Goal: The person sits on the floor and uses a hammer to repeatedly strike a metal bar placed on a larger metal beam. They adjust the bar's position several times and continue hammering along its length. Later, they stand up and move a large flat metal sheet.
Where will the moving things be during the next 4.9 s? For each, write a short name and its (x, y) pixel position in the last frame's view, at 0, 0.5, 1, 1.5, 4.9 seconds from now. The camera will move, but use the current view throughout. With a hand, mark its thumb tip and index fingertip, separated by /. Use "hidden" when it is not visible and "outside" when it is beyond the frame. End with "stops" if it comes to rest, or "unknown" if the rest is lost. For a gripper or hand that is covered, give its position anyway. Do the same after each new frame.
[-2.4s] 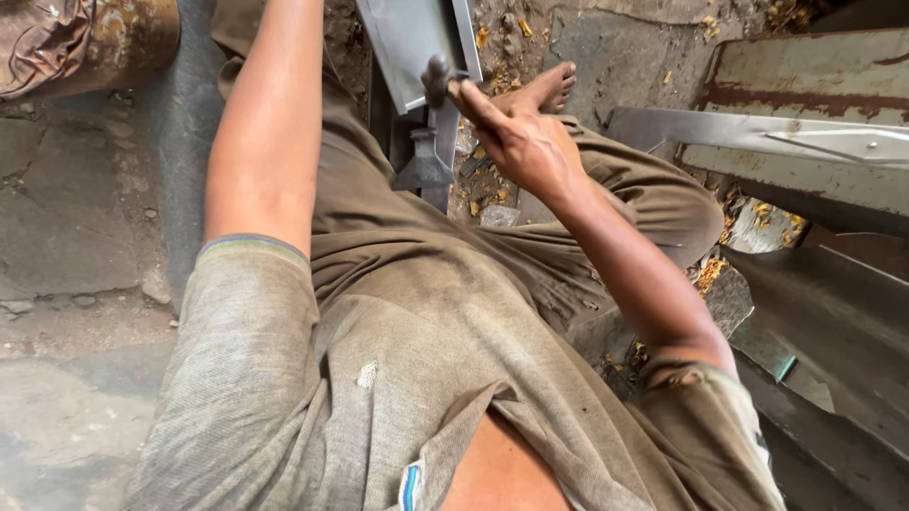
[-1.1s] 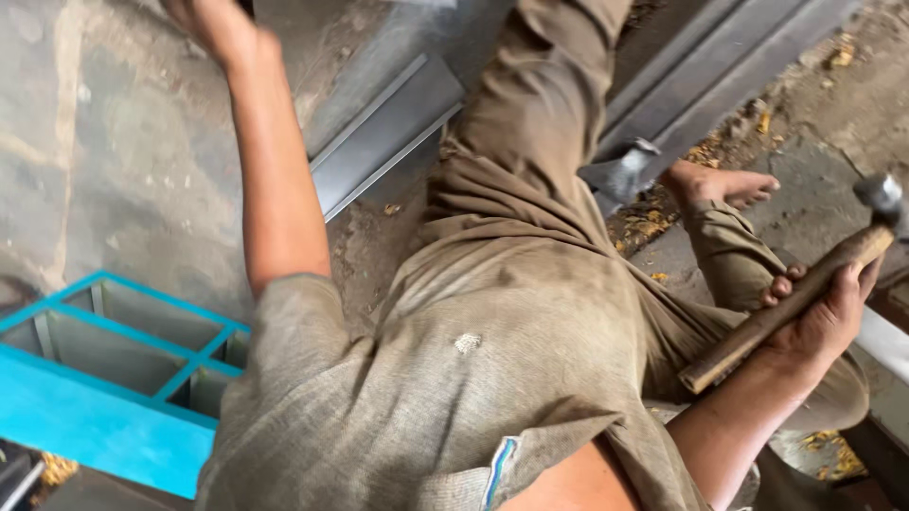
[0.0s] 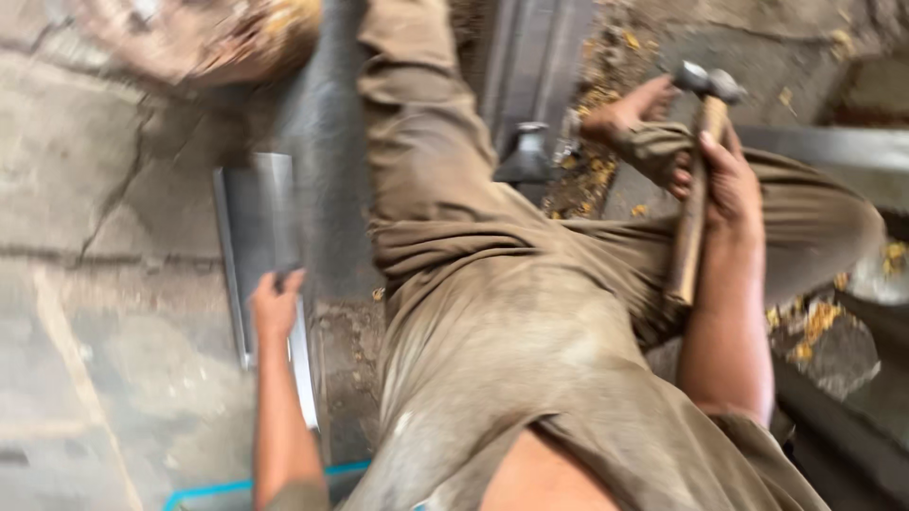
ball-peen hammer with wooden handle: (699, 177) (709, 170) (705, 166) (696, 170) outside
grey sheet-metal channel: (281, 270) (461, 29) outside outside outside
left hand: (299, 274)/(286, 276) outside outside outside outside
right hand: (706, 136)/(710, 117) (726, 126)/(736, 95) (720, 121)/(724, 100) (712, 123)/(720, 96) outside

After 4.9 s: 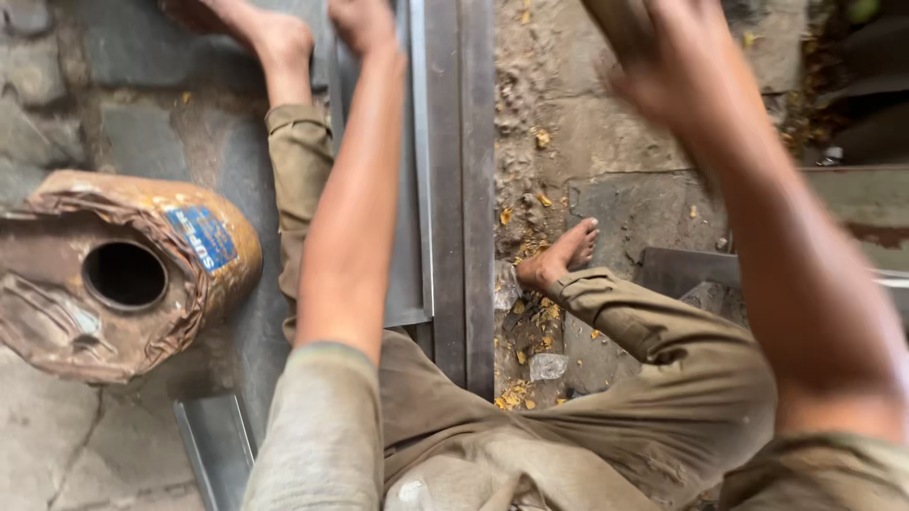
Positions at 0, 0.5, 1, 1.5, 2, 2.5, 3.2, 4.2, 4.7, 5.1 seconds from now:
ball-peen hammer with wooden handle: (646, 64) (734, 430) (732, 419) (759, 435) (764, 414) (759, 418) (502, 332) hidden hidden hidden
grey sheet-metal channel: (398, 156) (348, 99) (414, 88) (407, 133) (377, 154) (363, 157) (391, 171) stops
wide flat steel chisel: hidden (411, 114) (445, 177) (359, 194) hidden hidden (392, 297) (393, 209) hidden hidden
left hand: outside (422, 131)/(394, 106) (441, 169)/(466, 158) (369, 165)/(331, 133) (365, 193)/(344, 156) (352, 197)/(328, 162) (407, 302)/(389, 285) (410, 206)/(399, 215) (403, 73)/(389, 83) (376, 52)/(356, 55)
right hand: (597, 69)/(623, 24) (729, 441)/(744, 421) (731, 438)/(745, 426) (734, 441)/(754, 431) (732, 430)/(751, 421) (733, 426)/(754, 420) (526, 376)/(542, 357) unknown

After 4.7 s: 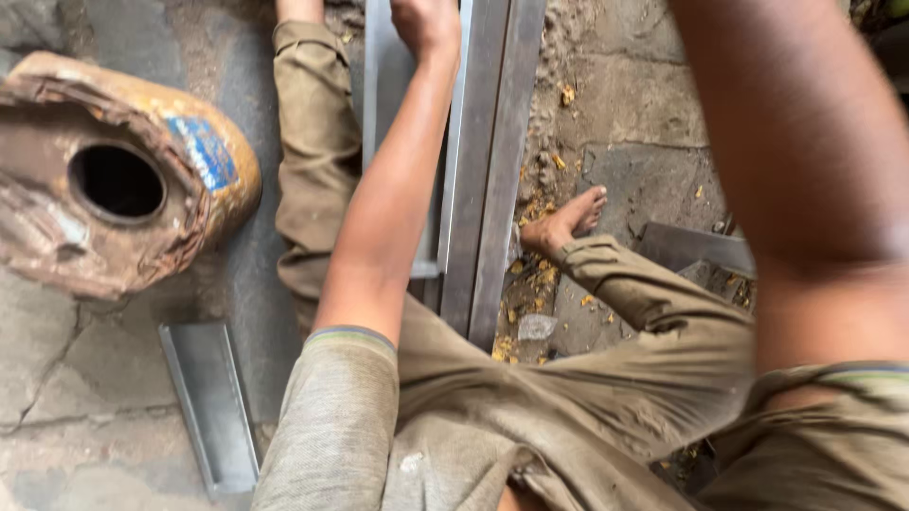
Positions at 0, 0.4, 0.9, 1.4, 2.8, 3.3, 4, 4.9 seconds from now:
ball-peen hammer with wooden handle: hidden hidden hidden (518, 338) hidden hidden hidden (520, 269)
grey sheet-metal channel: (391, 99) (391, 99) (395, 87) (381, 95) (227, 164) (215, 162) (221, 165) (229, 172)
wide flat steel chisel: hidden hidden hidden (351, 240) (409, 258) (444, 216) (430, 213) (433, 212)
left hand: outside outside (382, 137)/(344, 104) (341, 201)/(333, 193) (400, 260)/(379, 219) (468, 236)/(451, 193) (454, 233)/(436, 189) (458, 228)/(439, 190)

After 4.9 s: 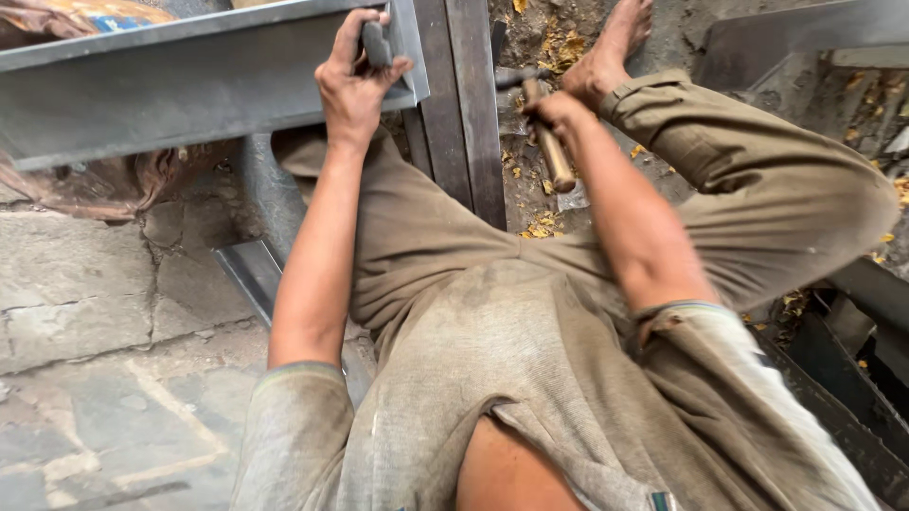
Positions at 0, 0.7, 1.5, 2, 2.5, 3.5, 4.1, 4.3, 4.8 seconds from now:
ball-peen hammer with wooden handle: (543, 125) (552, 137) (884, 46) (529, 219) (523, 222) (500, 178) outside (253, 108) (182, 170)
grey sheet-metal channel: (206, 82) (200, 107) (238, 95) (172, 99) (202, 96) (222, 91) (204, 95) (198, 93) (174, 104)
wide flat steel chisel: (375, 45) (373, 22) (404, 10) (374, 30) (364, 45) (350, 36) hidden hidden hidden
left hand: (412, 60)/(374, 13) (411, 58)/(386, 20) (421, 49)/(396, 4) (397, 73)/(373, 29) (403, 73)/(376, 28) (404, 67)/(374, 20) (399, 64)/(378, 38) (381, 47)/(367, 24) (372, 51)/(360, 24)
right hand: (520, 106)/(525, 110) (542, 191)/(560, 146) (535, 130)/(559, 94) (519, 249)/(530, 232) (423, 59)/(436, 52) (521, 223)/(532, 198) (433, 94)/(425, 10) (366, 48)/outside (368, 138)/(346, 62)

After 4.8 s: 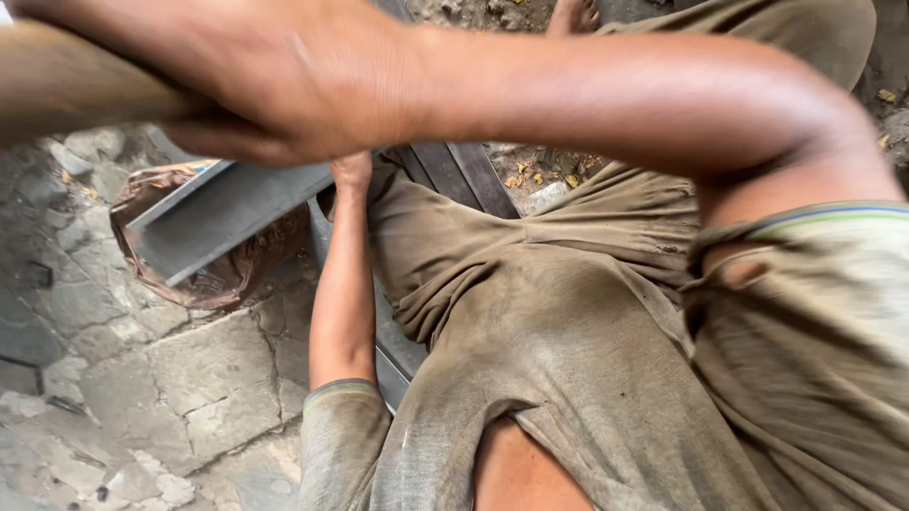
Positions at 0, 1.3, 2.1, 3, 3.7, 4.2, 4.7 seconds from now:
ball-peen hammer with wooden handle: (92, 85) (452, 47) (555, 50) (427, 111) (416, 207) (460, 157) (448, 179)
grey sheet-metal channel: (241, 206) (249, 182) (253, 173) (314, 278) (366, 273) (361, 280) (346, 264)
wide flat steel chisel: hidden (333, 106) (476, 193) stops
left hand: (366, 123)/(350, 107) (346, 116)/(328, 89) (330, 111)/(295, 105) (304, 263)/(255, 284) (339, 258)/(300, 277) (351, 259)/(314, 284) (320, 248)/(282, 273)
right hand: (257, 106)/(167, 29) (470, 98)/(467, 46) (536, 102)/(536, 58) (402, 177)/(401, 149) (458, 203)/(462, 198) (480, 195)/(468, 167) (488, 197)/(473, 171)

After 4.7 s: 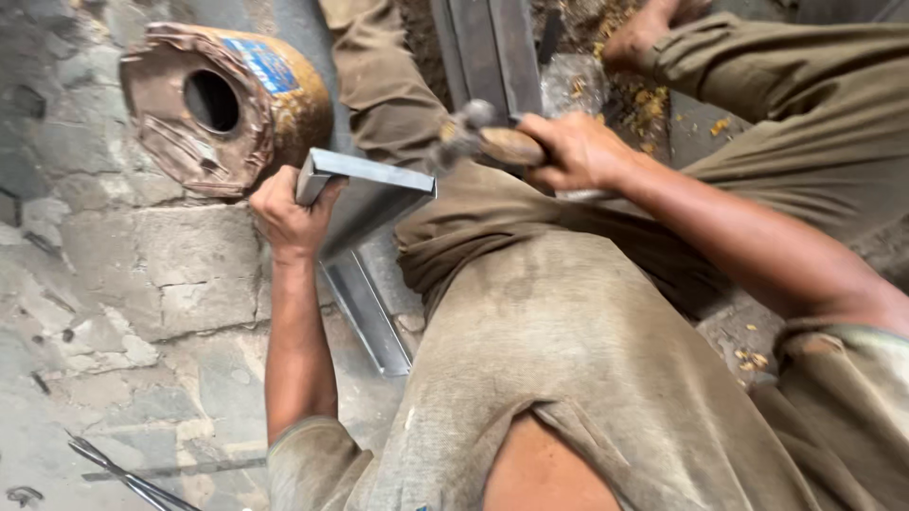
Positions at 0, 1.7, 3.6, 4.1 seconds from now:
ball-peen hammer with wooden handle: (504, 145) (636, 44) outside outside
grey sheet-metal channel: (366, 199) hidden (240, 101) (240, 101)
wide flat steel chisel: (518, 161) (518, 161) (426, 6) (435, 29)
right hand: (538, 176)/(532, 143) (601, 72)/(617, 53) outside outside

